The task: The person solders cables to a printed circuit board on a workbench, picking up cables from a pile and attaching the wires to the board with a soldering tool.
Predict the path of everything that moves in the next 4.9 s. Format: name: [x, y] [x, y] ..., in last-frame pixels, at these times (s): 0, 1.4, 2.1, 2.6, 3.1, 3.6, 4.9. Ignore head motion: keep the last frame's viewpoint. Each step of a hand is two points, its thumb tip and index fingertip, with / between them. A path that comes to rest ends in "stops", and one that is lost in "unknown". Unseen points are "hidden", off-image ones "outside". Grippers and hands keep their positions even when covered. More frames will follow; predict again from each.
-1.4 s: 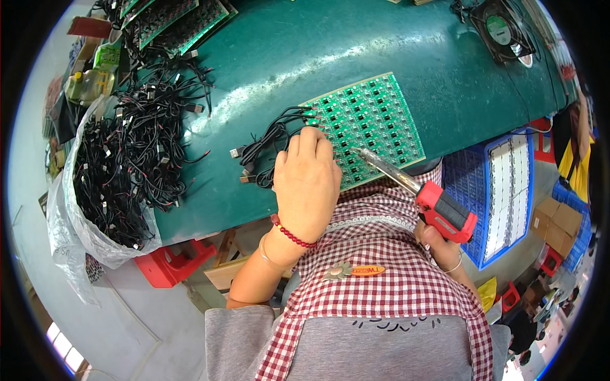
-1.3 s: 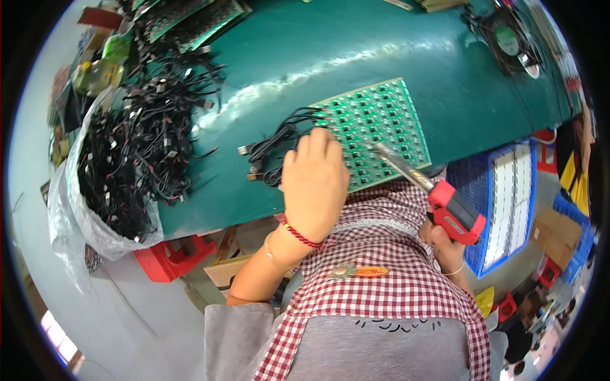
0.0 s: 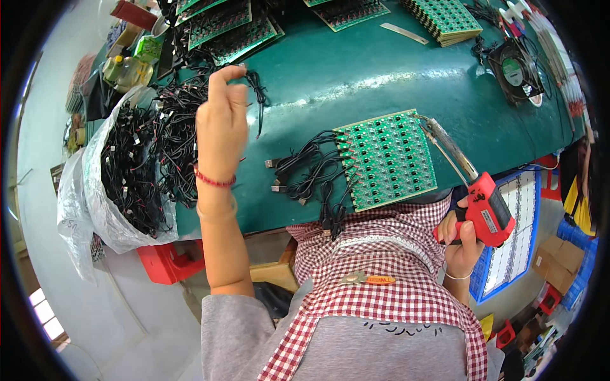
red soldering gun: [484, 202] [410, 174] [418, 180] [418, 176] [413, 181] [449, 225] [436, 238]
black USB cable: [232, 76] [369, 213] [372, 220] [371, 219] [373, 211] hidden [350, 240]
left hand: [241, 84]/[244, 81] [376, 208]/[368, 209] [373, 222]/[373, 219] [375, 218]/[372, 216] [367, 206]/[368, 206] [344, 193]/[346, 192] [348, 188]/[347, 184]
right hand: [467, 223]/[461, 199] [386, 214]/[394, 195] [392, 214]/[393, 210] [388, 216]/[389, 204] [386, 213]/[394, 196] [430, 245]/[431, 241] [416, 260]/[421, 250]

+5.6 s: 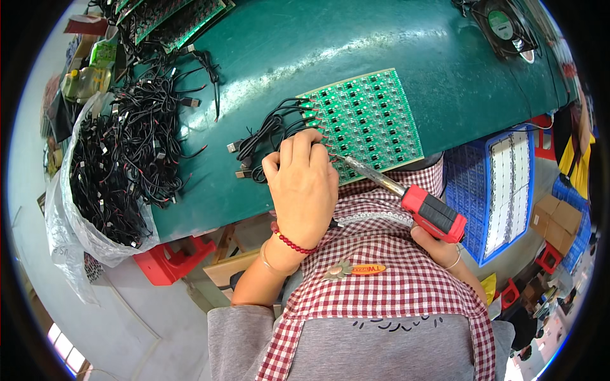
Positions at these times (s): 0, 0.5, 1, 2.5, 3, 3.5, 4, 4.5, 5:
red soldering gun: [426, 210] [435, 209] [438, 210] [434, 213] [439, 213] [454, 204] [477, 141] [462, 135] [462, 135]
black USB cable: [334, 223] [334, 223] [328, 213] [332, 207] [332, 206] [333, 205] [301, 185] [303, 169] hidden
left hand: [323, 164]/[323, 162] [324, 164]/[322, 160] [323, 160]/[322, 158] [328, 165]/[325, 163] [325, 163]/[326, 160] [328, 166]/[325, 164] [342, 211]/[345, 198] [299, 200]/[300, 184] [282, 195]/[291, 185]
right hand: [410, 230]/[413, 220] [414, 235]/[417, 223] [416, 236]/[419, 223] [414, 239]/[418, 229] [416, 240]/[420, 226] [427, 228]/[429, 223] [456, 161]/[445, 132] [439, 153]/[434, 130] [435, 152]/[434, 130]

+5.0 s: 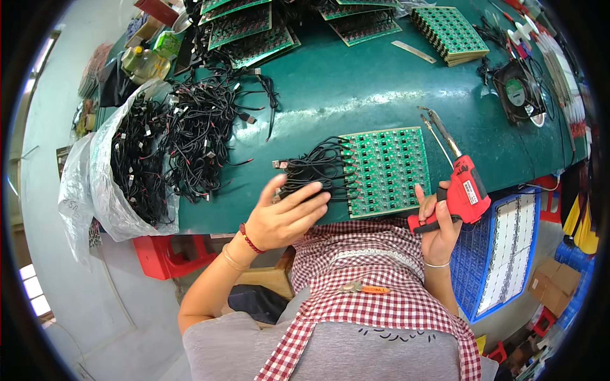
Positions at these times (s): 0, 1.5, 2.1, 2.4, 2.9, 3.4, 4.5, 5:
red soldering gun: [466, 189] [426, 200] [432, 199] [432, 197] [422, 199] [430, 199] [424, 202] [429, 200]
bunch of black USB cables: [310, 171] [322, 175] stops
black USB cable: [270, 92] [369, 230] [373, 233] [370, 234] [375, 229] [372, 235] [375, 227] [371, 238]
left hand: [308, 217]/[318, 210] [374, 234]/[370, 233] [381, 237]/[374, 233] [376, 235]/[371, 232] [370, 230]/[370, 230] [367, 234]/[367, 233] [366, 232]/[372, 229] [370, 238]/[374, 236]
right hand: [442, 201]/[444, 183] [393, 227]/[396, 216] [397, 227]/[399, 216] [398, 222]/[403, 210] [385, 233]/[390, 224] [395, 228]/[396, 214] [389, 231]/[394, 218] [395, 227]/[404, 200]

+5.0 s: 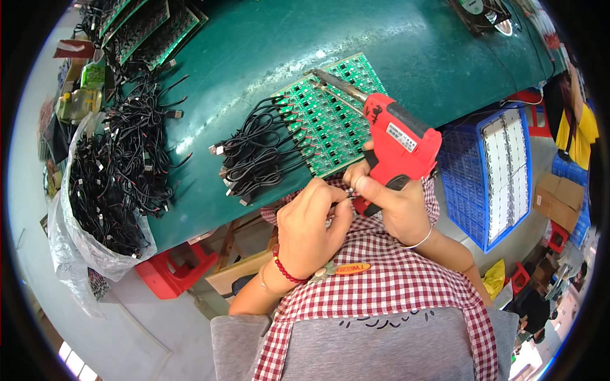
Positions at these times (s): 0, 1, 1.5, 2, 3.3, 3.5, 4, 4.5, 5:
red soldering gun: [396, 138] [426, 198] [424, 200] [433, 199] [428, 205] [430, 204] [426, 204] [465, 183] [474, 172]
black USB cable: [343, 198] [322, 157] [322, 156] [322, 156] [326, 160] [327, 158] [327, 158] hidden hidden
left hand: [338, 200]/[340, 198] [310, 162]/[309, 159] [310, 165]/[309, 159] [310, 160]/[308, 156] [313, 161]/[311, 156] [314, 162]/[311, 157] [316, 160]/[314, 156] [271, 131]/[268, 119] [150, 99]/[154, 89]
right hand: [361, 181]/[366, 145] [410, 224]/[411, 218] [407, 229]/[408, 216] [417, 225]/[416, 210] [413, 229]/[414, 226] [415, 226]/[416, 227] [411, 230]/[412, 224] [451, 203]/[439, 184] [459, 192]/[447, 169]

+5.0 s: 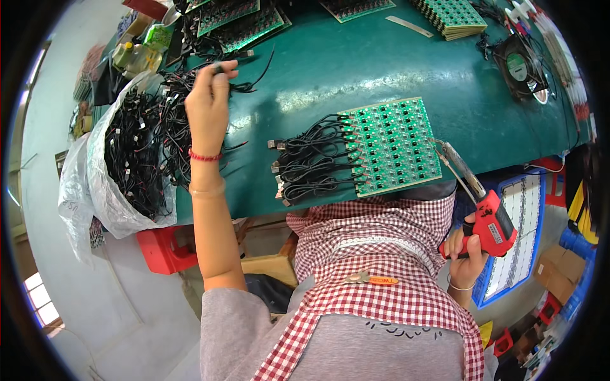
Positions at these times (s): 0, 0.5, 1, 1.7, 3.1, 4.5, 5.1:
red soldering gun: [492, 221] [452, 150] [439, 171] [433, 177] [449, 241] [452, 245] [444, 245]
black USB cable: [234, 84] [362, 223] [373, 228] [375, 219] [362, 185] [364, 187] [367, 189]
left hand: [225, 77]/[230, 69] [344, 201]/[343, 194] [351, 235]/[361, 193] [375, 220]/[371, 218] [357, 190]/[358, 189] stops
right hand: [477, 236]/[470, 215] [417, 184]/[425, 150] [400, 214]/[397, 208] [396, 216]/[396, 207] [433, 263]/[433, 247] [430, 267]/[433, 254] [420, 270]/[425, 251]

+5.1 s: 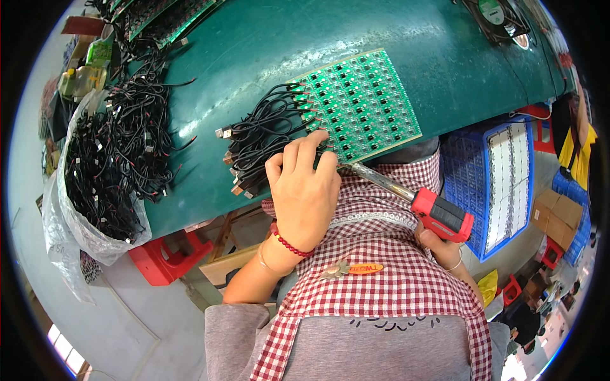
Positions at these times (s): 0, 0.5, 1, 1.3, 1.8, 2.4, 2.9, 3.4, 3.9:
red soldering gun: [436, 211] [437, 214] [441, 211] [461, 196] [504, 168] [465, 102] [430, 93] [434, 101] [428, 97]
black USB cable: [337, 164] [338, 164] [339, 164] [264, 184] [278, 175] hidden hidden hidden hidden
black USB cable: hidden hidden hidden hidden [183, 84] [326, 124] [362, 154] [356, 166] [355, 144]
right hand: [413, 240]/[416, 219] [416, 238]/[418, 225] [419, 234]/[422, 227] [443, 218]/[436, 198] [490, 185]/[480, 162] [420, 142]/[425, 105] [392, 143]/[392, 126] [392, 150]/[394, 144] [390, 142]/[393, 137]

